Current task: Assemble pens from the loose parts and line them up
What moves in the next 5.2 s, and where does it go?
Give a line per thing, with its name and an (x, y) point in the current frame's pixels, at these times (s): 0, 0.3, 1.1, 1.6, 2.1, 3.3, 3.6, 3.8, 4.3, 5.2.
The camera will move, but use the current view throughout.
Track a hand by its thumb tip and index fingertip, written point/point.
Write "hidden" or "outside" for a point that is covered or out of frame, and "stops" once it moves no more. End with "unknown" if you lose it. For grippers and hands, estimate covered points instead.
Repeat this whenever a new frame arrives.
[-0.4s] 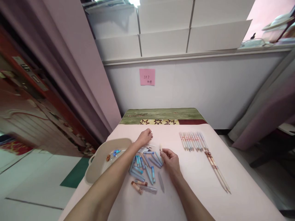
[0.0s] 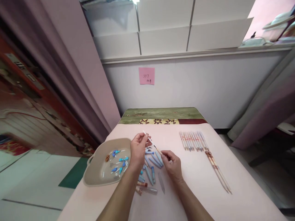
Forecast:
cream lower pen barrel: (160, 154) (159, 158) (157, 158) (152, 159) (138, 178) (112, 197) (124, 195) (126, 194) (120, 188) (104, 183)
white ink refill: (150, 141) (140, 141) (145, 145) (145, 149) hidden (110, 191) (122, 188) (124, 188) (117, 182) (99, 178)
orange and cream upper pen barrel: (139, 192) (139, 192) (139, 192) (139, 192) hidden hidden (149, 175) (135, 191) (132, 186) (115, 175)
translucent grey pen barrel: (149, 190) (149, 190) (149, 190) (149, 190) (149, 190) (149, 190) (149, 190) hidden hidden (168, 164)
left hand: (148, 134)/(149, 136) (140, 137)/(138, 139) (145, 141)/(144, 143) (145, 146)/(145, 148) (138, 177)/(142, 171) (122, 190)/(121, 191) (135, 188)/(137, 183) (138, 189)/(140, 185) (133, 182)/(135, 185) (117, 174)/(117, 176)
right hand: (162, 155)/(160, 154) (161, 159)/(158, 159) (158, 161)/(156, 160) (155, 165)/(153, 161) (145, 180)/(147, 177) (140, 191)/(140, 191) (149, 181)/(151, 183) (138, 194)/(140, 196) (144, 182)/(140, 192) (171, 168)/(173, 172)

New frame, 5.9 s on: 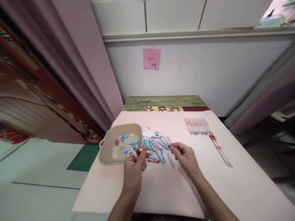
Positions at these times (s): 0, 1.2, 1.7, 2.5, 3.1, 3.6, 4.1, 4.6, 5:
cream lower pen barrel: (136, 156) (140, 156) (141, 160) (81, 168) (79, 160) (78, 148) (98, 133) (132, 126) (140, 126)
white ink refill: (132, 151) (136, 149) (138, 155) (75, 164) (72, 156) (72, 144) (93, 129) (129, 122) (137, 123)
orange and cream upper pen barrel: (145, 152) (149, 153) (149, 155) (94, 158) (90, 151) (92, 140) (109, 129) (142, 123) (148, 124)
small metal spring: hidden hidden hidden hidden hidden hidden (125, 130) (150, 121) (154, 122)
left hand: (146, 149)/(146, 150) (151, 150)/(149, 153) (153, 156)/(153, 158) (98, 156)/(98, 158) (93, 151)/(95, 149) (93, 139)/(95, 140) (111, 126)/(111, 130) (142, 121)/(142, 125) (149, 122)/(148, 125)
right hand: (171, 147)/(169, 148) (161, 158)/(162, 156) (155, 161)/(155, 165) (132, 141)/(131, 142) (125, 145)/(126, 140) (125, 147)/(124, 147) (129, 131)/(129, 130) (154, 123)/(154, 122) (157, 125)/(157, 123)

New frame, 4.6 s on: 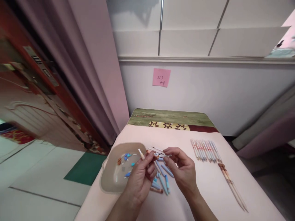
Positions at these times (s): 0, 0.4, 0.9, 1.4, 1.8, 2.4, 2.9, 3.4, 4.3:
cream lower pen barrel: (143, 157) (150, 156) (150, 157) (149, 157) (149, 158) (128, 163) (110, 168) (129, 168) (172, 167)
white ink refill: (140, 152) (147, 151) (147, 152) (146, 152) (146, 152) (122, 157) (101, 161) (119, 158) hidden
orange and cream upper pen barrel: (153, 153) (159, 154) (161, 155) (158, 154) (159, 155) (157, 155) (112, 158) (128, 158) (155, 154)
left hand: (154, 153)/(153, 155) (160, 152)/(158, 155) (160, 153)/(160, 156) (158, 153)/(158, 155) (159, 153)/(158, 155) (158, 151)/(156, 152) (114, 158)/(114, 158) (128, 157)/(128, 157) (154, 151)/(151, 152)
right hand: (166, 158)/(166, 155) (169, 159)/(168, 157) (171, 159)/(169, 157) (168, 161)/(168, 152) (173, 163)/(173, 158) (162, 167)/(162, 164) (147, 153)/(145, 154) (134, 171)/(137, 170) (178, 176)/(178, 174)

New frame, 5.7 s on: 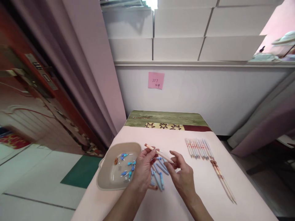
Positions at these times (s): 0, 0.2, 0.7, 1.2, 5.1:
cream lower pen barrel: (167, 158) (164, 158) (161, 165) (160, 185) (167, 178)
orange and cream upper pen barrel: (152, 149) (152, 150) (151, 155) (153, 170) (163, 162)
left hand: (157, 150)/(155, 148) (158, 151)/(155, 149) (157, 158)/(156, 156) (157, 175)/(157, 171) (116, 168)/(117, 167)
right hand: (167, 163)/(170, 156) (169, 162)/(168, 168) (164, 170)/(164, 171) (162, 186)/(159, 193) (167, 176)/(163, 174)

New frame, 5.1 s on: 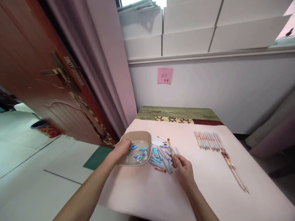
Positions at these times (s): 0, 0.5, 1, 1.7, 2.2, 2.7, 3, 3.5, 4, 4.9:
cream lower pen barrel: (174, 160) (171, 157) (180, 169) (180, 172) (178, 177) (215, 169) (232, 171) (231, 170) (232, 172) (234, 177)
orange and cream upper pen barrel: (170, 145) (168, 147) (172, 157) (172, 160) (170, 165) (209, 154) (226, 158) stops
left hand: (128, 150)/(129, 149) (140, 140)/(140, 140) (164, 147)/(164, 144) (166, 151)/(167, 147) (168, 157)/(167, 153) (170, 166)/(169, 161) (167, 171)/(167, 167) (166, 172)/(166, 170) (153, 161)/(152, 160) (150, 140)/(150, 140)
right hand: (174, 157)/(171, 156) (172, 158)/(169, 156) (183, 172)/(179, 169) (184, 177)/(180, 174) (179, 181)/(180, 180) (216, 173)/(215, 172) (233, 173)/(232, 175) (232, 171)/(233, 172) (222, 164)/(224, 165) (186, 141)/(185, 143)

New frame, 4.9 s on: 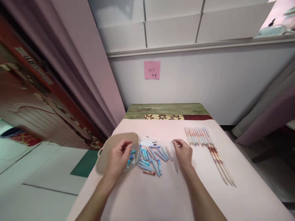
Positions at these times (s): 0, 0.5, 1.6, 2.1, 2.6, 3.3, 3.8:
cream lower pen barrel: (149, 154) (149, 154) (149, 154) (149, 154) (149, 155) (149, 156) (129, 191)
left hand: (134, 146)/(135, 146) (158, 156)/(147, 147) (119, 148)/(120, 149) (150, 173)/(152, 178) (154, 151)/(154, 148) (156, 152)/(155, 153) (134, 183)/(134, 185)
right hand: (175, 141)/(174, 143) (173, 142)/(172, 144) (173, 144)/(172, 146) (172, 144)/(171, 146) (179, 144)/(179, 148) (172, 146)/(172, 150) (155, 176)/(155, 178)

